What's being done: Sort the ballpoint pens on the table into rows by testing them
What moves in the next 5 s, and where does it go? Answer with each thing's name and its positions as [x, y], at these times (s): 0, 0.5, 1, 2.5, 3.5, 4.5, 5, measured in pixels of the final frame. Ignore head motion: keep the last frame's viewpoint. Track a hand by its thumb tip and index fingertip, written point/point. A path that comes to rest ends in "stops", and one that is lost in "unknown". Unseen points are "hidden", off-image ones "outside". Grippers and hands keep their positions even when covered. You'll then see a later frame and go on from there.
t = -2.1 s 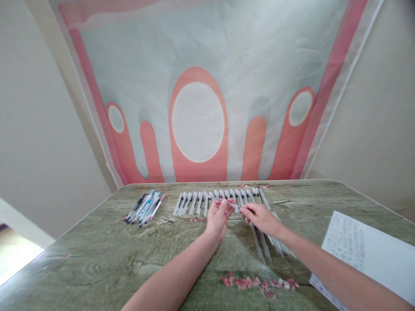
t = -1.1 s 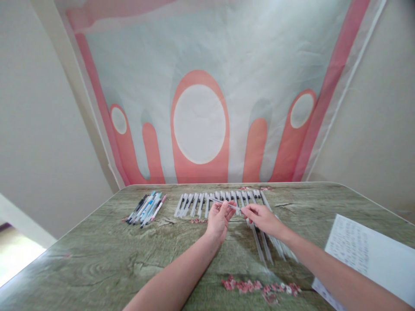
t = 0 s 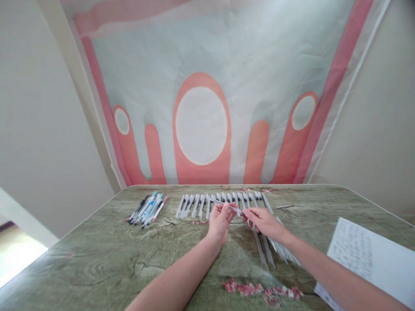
clear ballpoint pen: [228, 206] [228, 207] [228, 206] [225, 207] [242, 235] [242, 239] [239, 238]
left hand: [227, 205]/[224, 208] [227, 205]/[224, 209] [227, 205]/[224, 209] [229, 205]/[229, 205] [247, 236]/[247, 231] [247, 235]/[243, 223] [243, 231]/[238, 220]
right hand: [245, 212]/[245, 221] [244, 213]/[244, 222] [244, 215]/[244, 222] [247, 221]/[249, 223] [255, 231]/[250, 228] [260, 210]/[260, 213] [278, 199]/[276, 201]

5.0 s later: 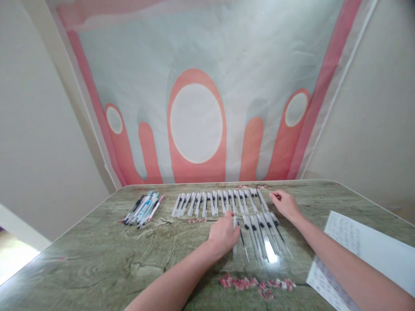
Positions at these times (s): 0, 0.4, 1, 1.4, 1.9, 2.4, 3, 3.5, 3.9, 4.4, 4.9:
clear ballpoint pen: [235, 235] [239, 238] [241, 240] stops
left hand: [238, 228]/[233, 217] [243, 229]/[238, 221] [239, 228]/[237, 220] [213, 197]/[211, 192] [161, 201]/[158, 203] [152, 204]/[149, 208] [229, 219]/[230, 224] [235, 222]/[236, 227] [235, 216]/[235, 221] [234, 214]/[242, 223] [236, 215]/[242, 225]
right hand: [272, 195]/[271, 198] [272, 197]/[271, 199] [272, 198]/[272, 200] [271, 200]/[271, 201] [271, 200]/[271, 201] [270, 200]/[271, 201] [271, 197]/[271, 199] [271, 197]/[270, 200] [272, 196]/[271, 198] [242, 206]/[242, 213] [237, 213]/[239, 220]

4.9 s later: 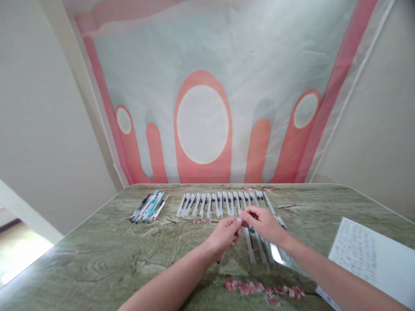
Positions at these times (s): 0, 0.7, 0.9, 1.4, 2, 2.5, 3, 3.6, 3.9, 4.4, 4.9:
left hand: [242, 216]/[248, 227] [235, 211]/[242, 218] [234, 212]/[244, 222] [231, 214]/[235, 217] [231, 216]/[235, 220] [232, 216]/[235, 221] [234, 216]/[238, 222] [238, 217]/[240, 227] [237, 217]/[239, 227] [237, 218]/[240, 228] [230, 215]/[234, 219]
right hand: [243, 214]/[245, 222] [235, 207]/[240, 215] [238, 205]/[241, 212] [244, 212]/[241, 211] [244, 219]/[237, 219] [242, 224]/[239, 219] [239, 212]/[237, 215] [238, 212]/[239, 216] [238, 212]/[239, 216] [244, 204]/[244, 209] [245, 224]/[243, 227]

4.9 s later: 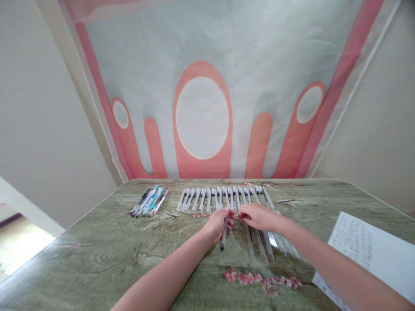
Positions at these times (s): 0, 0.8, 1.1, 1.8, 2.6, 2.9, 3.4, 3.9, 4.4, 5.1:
clear ballpoint pen: [250, 237] [250, 237] [250, 237] [250, 237] [221, 199] stops
left hand: [229, 209]/[234, 213] [229, 210]/[233, 214] [229, 210]/[234, 214] [228, 208]/[233, 212] [223, 200]/[224, 197] [222, 200]/[222, 197] [221, 200]/[220, 198] stops
right hand: [244, 219]/[242, 221] [244, 220]/[242, 222] [245, 220]/[242, 222] [244, 220]/[242, 223] [234, 212]/[235, 221] [233, 212]/[236, 221] [233, 210]/[236, 214] [234, 206]/[235, 215] [233, 209]/[235, 212] [233, 208]/[235, 216]

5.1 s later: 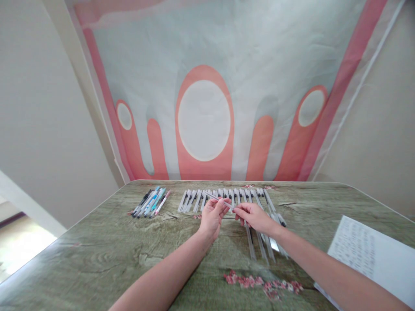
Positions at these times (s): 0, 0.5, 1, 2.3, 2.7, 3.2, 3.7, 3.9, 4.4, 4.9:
clear ballpoint pen: [221, 201] [220, 202] [219, 201] [216, 202] [228, 213] [232, 227] [232, 229] [232, 230] [233, 228] [236, 241]
left hand: [222, 201]/[220, 202] [222, 201]/[219, 204] [221, 200]/[216, 204] [217, 198]/[219, 199] [233, 213]/[232, 216] [237, 229]/[237, 230] [238, 231]/[238, 228] [238, 232]/[237, 225] [236, 229]/[234, 221] [239, 231]/[234, 222]
right hand: [235, 210]/[236, 218] [235, 209]/[235, 215] [237, 212]/[236, 212] [234, 217]/[234, 221] [244, 217]/[243, 216] [247, 222]/[243, 224] [246, 226]/[244, 228] [246, 220]/[244, 222] [247, 215]/[247, 218] [248, 212]/[248, 216]

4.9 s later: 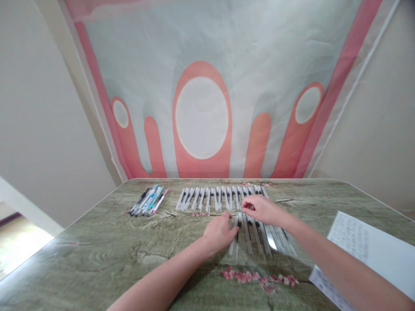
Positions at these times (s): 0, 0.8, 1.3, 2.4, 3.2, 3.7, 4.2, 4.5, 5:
clear ballpoint pen: [233, 238] [236, 237] [236, 237] [236, 237] [236, 237] [236, 237] [236, 227] stops
left hand: [236, 228]/[232, 219] [215, 203]/[217, 198] [163, 195]/[162, 192] [156, 195]/[153, 196] [229, 206]/[231, 207] [225, 206]/[227, 207] stops
right hand: [245, 209]/[245, 212] [267, 187]/[266, 190] [271, 189]/[270, 192] [273, 191]/[273, 189] [276, 186]/[275, 185] [240, 231]/[238, 229] [237, 259]/[236, 257] [238, 265]/[237, 258] [242, 261]/[240, 258]

